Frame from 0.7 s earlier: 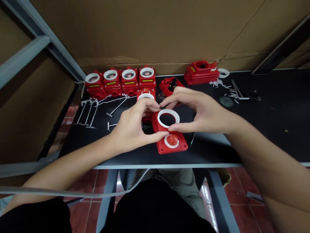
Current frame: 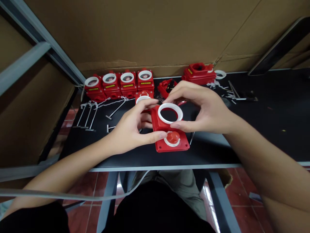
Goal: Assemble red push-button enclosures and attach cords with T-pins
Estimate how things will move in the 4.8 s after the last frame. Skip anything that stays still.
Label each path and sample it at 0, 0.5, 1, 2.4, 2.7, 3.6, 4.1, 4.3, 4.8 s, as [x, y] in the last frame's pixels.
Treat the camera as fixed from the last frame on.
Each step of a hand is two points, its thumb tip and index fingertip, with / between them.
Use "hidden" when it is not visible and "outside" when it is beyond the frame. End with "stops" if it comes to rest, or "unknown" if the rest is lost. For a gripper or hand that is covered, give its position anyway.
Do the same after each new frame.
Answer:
red enclosure cover with dome light: [170, 130] [167, 136] [165, 137] [166, 134] [166, 133] [167, 133] [168, 134] stops
white threaded ring: [170, 113] [169, 122] [168, 123] [168, 120] [167, 119] [168, 120] [170, 121] [169, 120] [170, 123]
left hand: [167, 138]/[160, 107] [164, 143]/[164, 119] [162, 143]/[164, 121] [164, 139]/[166, 117] [165, 139]/[166, 115] [165, 138]/[164, 114] [167, 140]/[165, 117] [166, 139]/[164, 116] [168, 140]/[165, 119]
right hand: [165, 130]/[163, 112] [169, 139]/[161, 120] [169, 144]/[155, 118] [171, 132]/[155, 116] [170, 132]/[156, 114] [168, 135]/[157, 114] [166, 140]/[161, 118] [164, 141]/[162, 116] [171, 139]/[157, 116]

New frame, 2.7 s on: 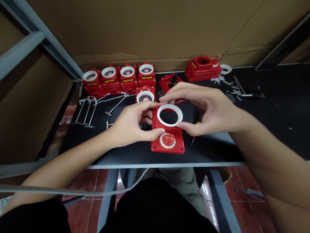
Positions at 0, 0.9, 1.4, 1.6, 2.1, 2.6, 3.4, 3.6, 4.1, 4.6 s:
white threaded ring: [170, 115] [171, 116] [172, 117] [171, 117] [172, 119] [171, 119] [172, 122] [171, 118] [169, 113] [170, 113]
left hand: [166, 136]/[168, 111] [167, 136]/[166, 110] [169, 137]/[167, 113] [168, 136]/[165, 112] [170, 138]/[166, 116] [169, 137]/[165, 115] [170, 141]/[167, 120] [170, 136]/[169, 118] [172, 133]/[168, 118] [171, 135]/[169, 111]
right hand: [172, 129]/[158, 110] [170, 132]/[158, 110] [168, 137]/[162, 114] [166, 138]/[164, 112] [173, 137]/[158, 112] [170, 141]/[160, 116] [171, 145]/[162, 120] [177, 133]/[162, 114] [179, 124]/[160, 106] [173, 132]/[159, 105]

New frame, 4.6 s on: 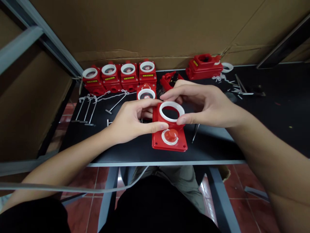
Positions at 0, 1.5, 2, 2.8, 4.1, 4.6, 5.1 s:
red enclosure cover with dome light: [170, 128] [169, 129] [167, 136] [166, 139] [166, 126] [167, 148] [167, 137]
white threaded ring: [172, 111] [172, 111] [175, 121] [175, 124] [172, 112] [177, 130] [175, 118]
left hand: [172, 134]/[170, 109] [169, 136]/[168, 105] [167, 143]/[169, 111] [167, 147]/[171, 113] [170, 140]/[165, 104] [166, 152]/[172, 122] [171, 143]/[170, 109]
right hand: [174, 131]/[161, 103] [176, 133]/[161, 96] [185, 144]/[164, 98] [183, 142]/[162, 106] [175, 138]/[165, 91] [187, 150]/[160, 116] [181, 140]/[165, 97]

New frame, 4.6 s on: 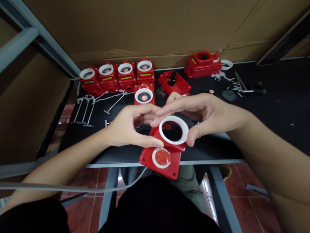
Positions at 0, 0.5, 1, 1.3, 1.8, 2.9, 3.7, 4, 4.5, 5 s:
red enclosure cover with dome light: [164, 148] [163, 137] [165, 128] [162, 141] [161, 128] [157, 118] [160, 145] [160, 130] [159, 120] [157, 119]
white threaded ring: [173, 130] [170, 119] [169, 112] [172, 123] [168, 113] [161, 104] [171, 128] [167, 115] [164, 109] [159, 99]
left hand: [164, 152]/[170, 122] [168, 143]/[167, 109] [168, 140]/[164, 103] [164, 150]/[169, 114] [165, 139]/[165, 103] [166, 130]/[156, 95] [164, 156]/[172, 119] [166, 138]/[163, 103] [165, 130]/[161, 97] [159, 116]/[151, 106]
right hand: [184, 150]/[156, 116] [177, 141]/[160, 97] [175, 137]/[162, 93] [182, 145]/[160, 107] [177, 139]/[163, 95] [157, 121]/[158, 86] [180, 147]/[157, 113] [170, 135]/[158, 99] [171, 111]/[169, 86] [173, 78]/[173, 94]

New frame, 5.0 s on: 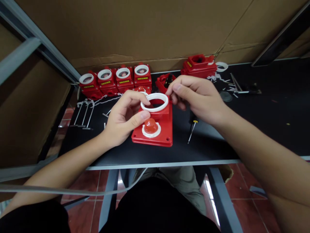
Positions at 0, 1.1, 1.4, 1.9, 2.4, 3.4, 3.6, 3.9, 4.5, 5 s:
red enclosure cover with dome light: [153, 122] [159, 125] [159, 123] [158, 123] [161, 130] [158, 131] [156, 129] [155, 129] [166, 128] [167, 126]
white threaded ring: [155, 102] [161, 111] [160, 109] [160, 109] [161, 116] [161, 119] [159, 117] [159, 117] [164, 127] [161, 126]
left hand: [154, 119]/[147, 109] [160, 132]/[155, 99] [159, 130]/[158, 99] [158, 130]/[158, 99] [164, 135]/[157, 107] [158, 130]/[153, 114] [156, 128]/[151, 112] [156, 127]/[151, 112] [160, 140]/[157, 112] [156, 137]/[159, 123]
right hand: [166, 82]/[168, 97] [160, 99]/[162, 111] [157, 100]/[163, 112] [156, 100]/[161, 111] [157, 100]/[155, 111] [156, 130]/[156, 114] [153, 132]/[155, 112] [152, 129]/[156, 114] [169, 133]/[155, 132] [185, 87]/[186, 90]

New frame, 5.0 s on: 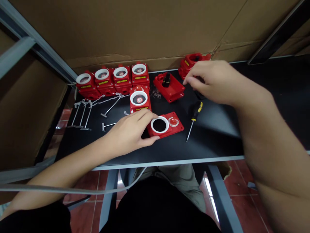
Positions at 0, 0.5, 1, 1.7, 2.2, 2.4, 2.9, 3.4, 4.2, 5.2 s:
red enclosure cover with dome light: [166, 125] [168, 128] [150, 141] [137, 143] [140, 144] stops
white threaded ring: [160, 125] [161, 128] [140, 146] [135, 148] hidden hidden hidden hidden hidden hidden
red enclosure base with black switch: [169, 87] [170, 87] [170, 91] [172, 107] [172, 107] [172, 107] [172, 107] [172, 107] [171, 113] [171, 116]
black square plate with red button: [205, 93] [205, 93] [205, 93] [205, 93] [205, 93] [205, 93] [205, 93] [180, 93] [172, 102] [171, 104]
left hand: [155, 136]/[157, 122] [160, 141]/[159, 137] [163, 157]/[158, 154] [140, 148]/[140, 152] [157, 148]/[159, 130] [156, 153]/[161, 130] [155, 157]/[160, 136] [155, 154]/[159, 135] [157, 160]/[160, 144] [159, 161]/[159, 145]
right hand: [183, 85]/[184, 89] [176, 94]/[174, 97] [178, 102]/[176, 104] [202, 72]/[207, 84] [240, 85]/[235, 85] [226, 84]/[220, 84] [205, 94]/[202, 95] [178, 95]/[174, 95] [171, 104]/[164, 104] [216, 61]/[210, 61]

